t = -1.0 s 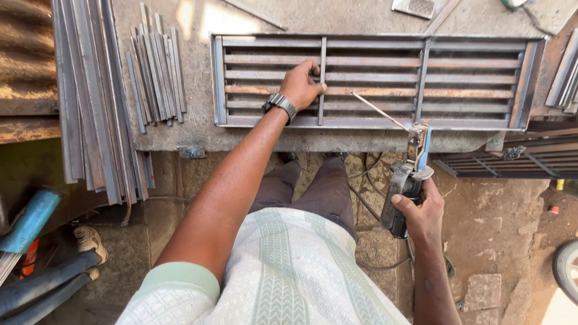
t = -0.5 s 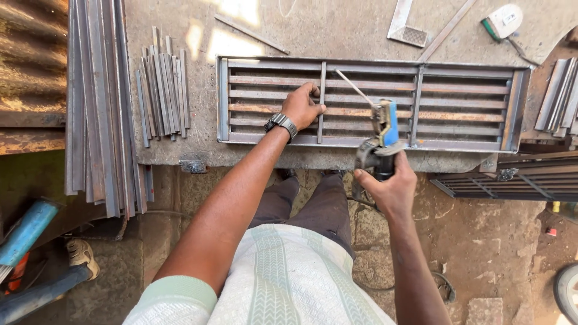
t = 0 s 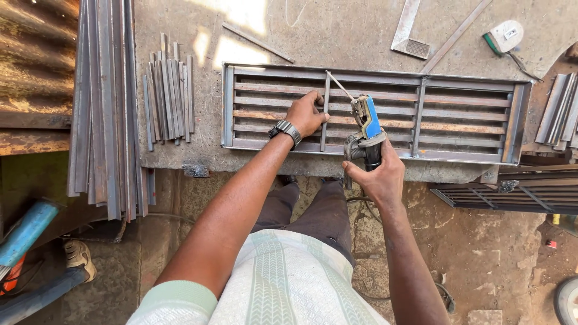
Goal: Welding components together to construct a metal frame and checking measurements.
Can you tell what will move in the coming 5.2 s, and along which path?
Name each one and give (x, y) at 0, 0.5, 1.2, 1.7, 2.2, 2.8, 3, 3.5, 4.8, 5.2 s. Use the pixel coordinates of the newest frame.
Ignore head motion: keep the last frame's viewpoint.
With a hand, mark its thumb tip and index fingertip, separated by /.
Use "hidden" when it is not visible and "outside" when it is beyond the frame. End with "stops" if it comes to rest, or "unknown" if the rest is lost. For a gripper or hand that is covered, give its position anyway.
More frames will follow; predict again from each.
blue and black welding electrode holder with rod: (368, 137) (368, 136) (366, 134) (364, 133) (365, 134) (369, 134) (370, 132) (405, 139) (397, 161) (401, 151)
right hand: (346, 162)/(368, 137) (344, 162)/(371, 131) (343, 162)/(373, 127) (342, 161)/(377, 126) (343, 161)/(379, 126) (345, 160)/(371, 131) (347, 158)/(372, 131) (381, 168)/(404, 151) (395, 192)/(404, 174) (402, 179)/(406, 157)

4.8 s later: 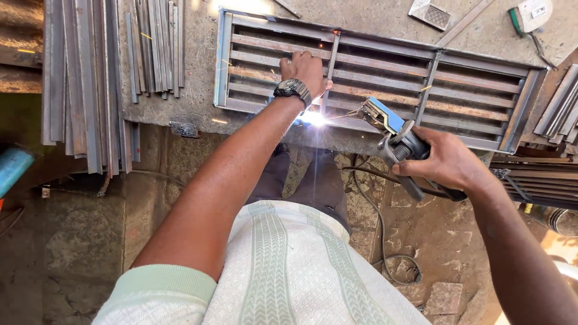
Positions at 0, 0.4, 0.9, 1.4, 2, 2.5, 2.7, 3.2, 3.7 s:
blue and black welding electrode holder with rod: (402, 137) (408, 127) (407, 125) (407, 124) (410, 124) (410, 126) (412, 126) (413, 130) (551, 265)
left hand: (330, 84)/(317, 69) (329, 85)/(317, 69) (330, 84)/(316, 70) (331, 86)/(317, 68) (332, 85)/(317, 66) (329, 82)/(316, 66) (330, 81)/(317, 65) (330, 80)/(321, 58) (348, 73)/(339, 41)
right hand: (396, 170)/(407, 152) (405, 156)/(411, 135) (405, 152)/(412, 132) (408, 151)/(415, 137) (409, 152)/(413, 138) (410, 152)/(411, 137) (414, 150)/(412, 137) (416, 147)/(406, 132) (563, 253)/(549, 252)

